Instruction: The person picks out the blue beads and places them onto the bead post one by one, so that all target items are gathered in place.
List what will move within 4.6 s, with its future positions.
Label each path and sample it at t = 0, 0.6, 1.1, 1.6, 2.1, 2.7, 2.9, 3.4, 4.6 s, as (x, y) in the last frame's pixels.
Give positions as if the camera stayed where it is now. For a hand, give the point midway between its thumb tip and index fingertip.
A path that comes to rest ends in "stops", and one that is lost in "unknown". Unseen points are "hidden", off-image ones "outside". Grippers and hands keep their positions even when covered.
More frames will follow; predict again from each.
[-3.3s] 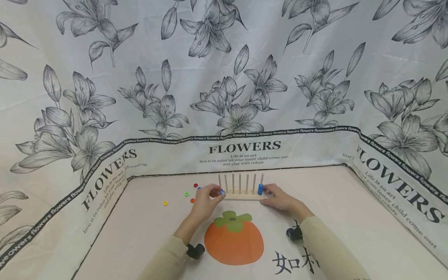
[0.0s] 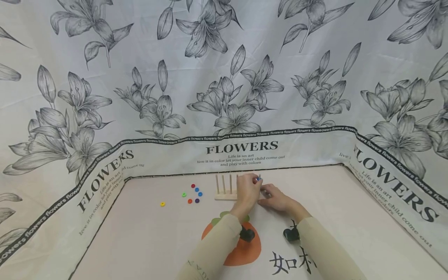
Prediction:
left hand: (267, 178) (267, 182) (264, 185) (258, 192) (229, 193) (206, 191) (206, 192) (207, 193) (208, 189)

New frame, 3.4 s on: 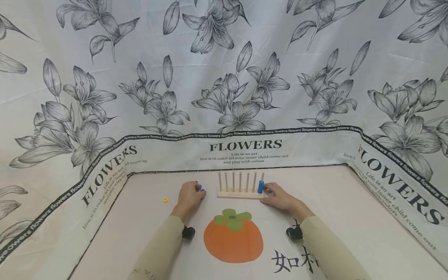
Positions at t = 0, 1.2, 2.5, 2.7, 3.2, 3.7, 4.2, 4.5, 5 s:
blue bead: (203, 190) (202, 188) (225, 188) (229, 187) (240, 184) (251, 180) (259, 175) (262, 173) (264, 172)
left hand: (210, 191) (211, 187) (234, 188) (238, 187) (249, 185) (260, 180) (268, 174) (270, 173) (272, 172)

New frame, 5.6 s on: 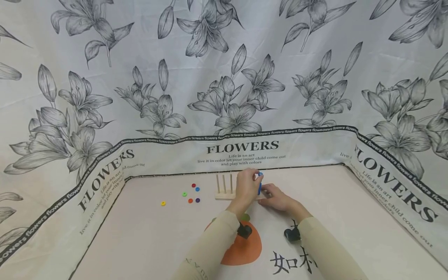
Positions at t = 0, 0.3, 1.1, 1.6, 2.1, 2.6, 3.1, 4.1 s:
left hand: (268, 173) (268, 173) (267, 181) (265, 181) (243, 185) (215, 186) (205, 188) (206, 189)

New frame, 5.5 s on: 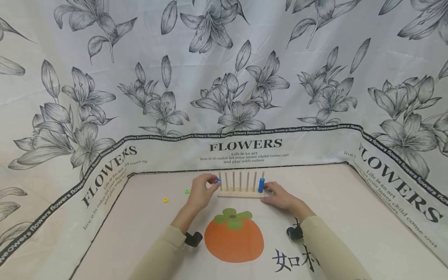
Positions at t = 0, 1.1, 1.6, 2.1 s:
blue bead: (218, 181) (258, 172) (263, 171) (263, 172)
left hand: (227, 181) (267, 172) (270, 170) (271, 171)

